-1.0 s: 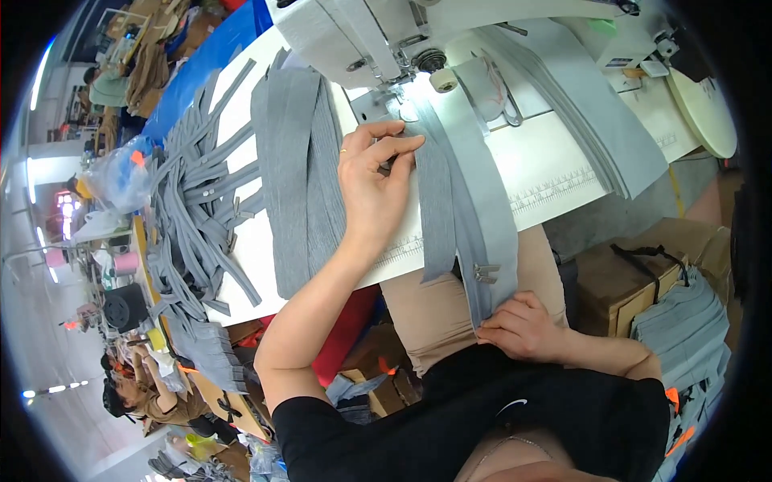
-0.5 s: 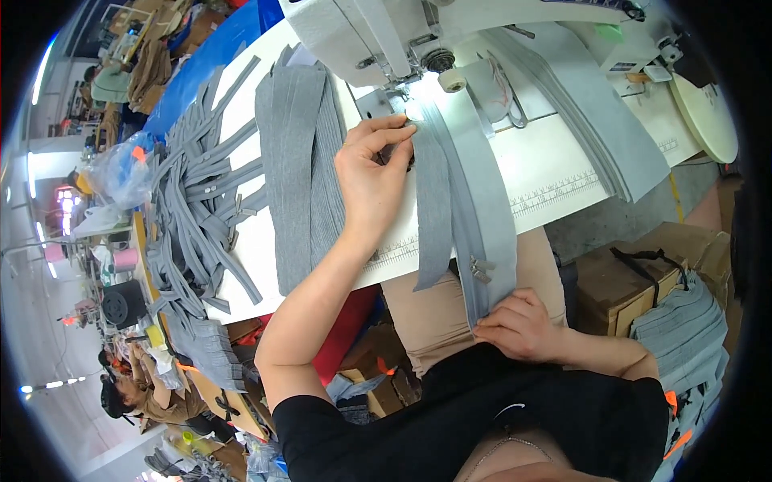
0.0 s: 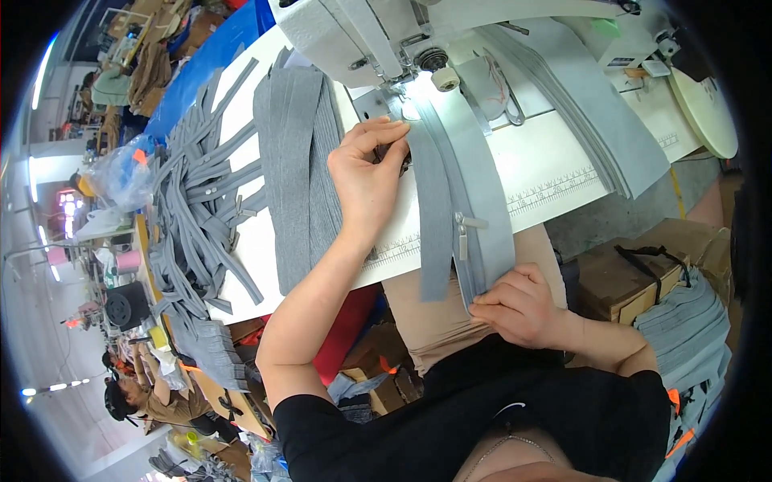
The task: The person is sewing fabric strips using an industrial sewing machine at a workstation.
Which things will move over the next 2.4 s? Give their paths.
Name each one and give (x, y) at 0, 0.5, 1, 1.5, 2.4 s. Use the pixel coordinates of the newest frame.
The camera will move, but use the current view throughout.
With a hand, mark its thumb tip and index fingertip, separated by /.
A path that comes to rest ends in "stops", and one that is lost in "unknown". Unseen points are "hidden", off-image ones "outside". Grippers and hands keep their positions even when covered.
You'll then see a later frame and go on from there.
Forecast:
dark grey fabric strip: (433, 199) (428, 195) (424, 192) (428, 178) (461, 186)
light grey fabric panel with zipper: (475, 193) (472, 182) (470, 180) (463, 163) (488, 179)
left hand: (402, 142)/(405, 127) (406, 142)/(410, 128) (404, 143)/(409, 128) (406, 147)/(415, 127) (424, 185)/(451, 162)
right hand: (482, 314)/(480, 309) (474, 297)/(475, 287) (476, 287)/(478, 276) (456, 255)/(457, 244) (447, 111)/(444, 100)

